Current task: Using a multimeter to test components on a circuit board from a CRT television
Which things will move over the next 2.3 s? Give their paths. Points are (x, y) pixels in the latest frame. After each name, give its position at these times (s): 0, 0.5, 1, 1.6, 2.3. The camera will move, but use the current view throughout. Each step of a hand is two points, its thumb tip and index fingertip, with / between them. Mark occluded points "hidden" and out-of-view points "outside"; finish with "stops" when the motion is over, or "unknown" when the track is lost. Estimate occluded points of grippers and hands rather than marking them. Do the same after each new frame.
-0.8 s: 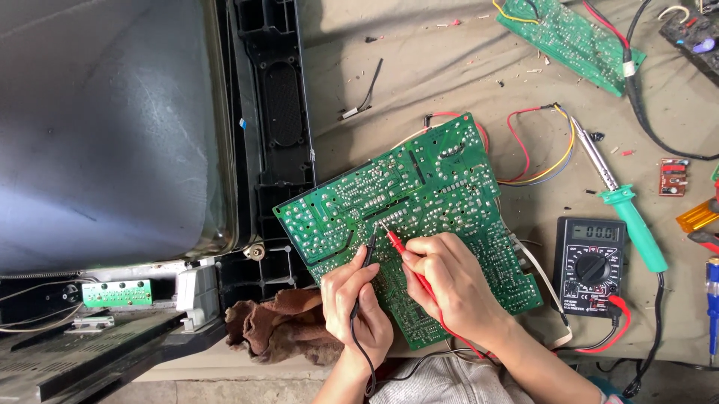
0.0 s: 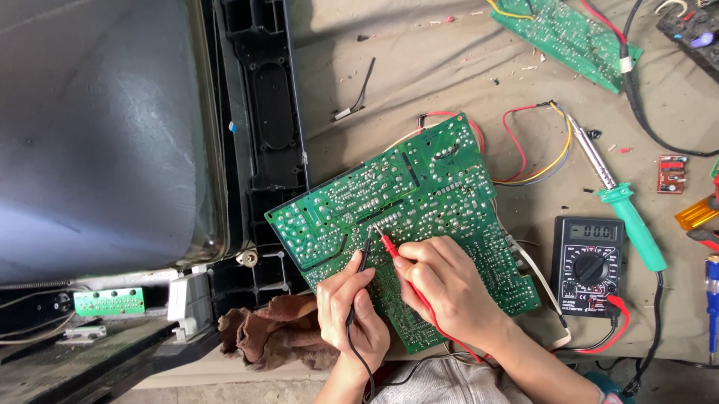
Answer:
red multimeter probe: (395, 255) (403, 253) (406, 253) (406, 250) (413, 250)
black multimeter probe: (363, 259) (368, 260) (371, 258) (376, 258) (385, 255)
left hand: (361, 296)/(365, 272) (368, 299)/(370, 274) (371, 292)/(376, 269) (379, 293)/(381, 269) (389, 290)/(385, 270)
right hand: (399, 265)/(414, 278) (407, 272)/(412, 266) (407, 268)/(412, 262) (411, 268)/(417, 269) (418, 264)/(434, 276)

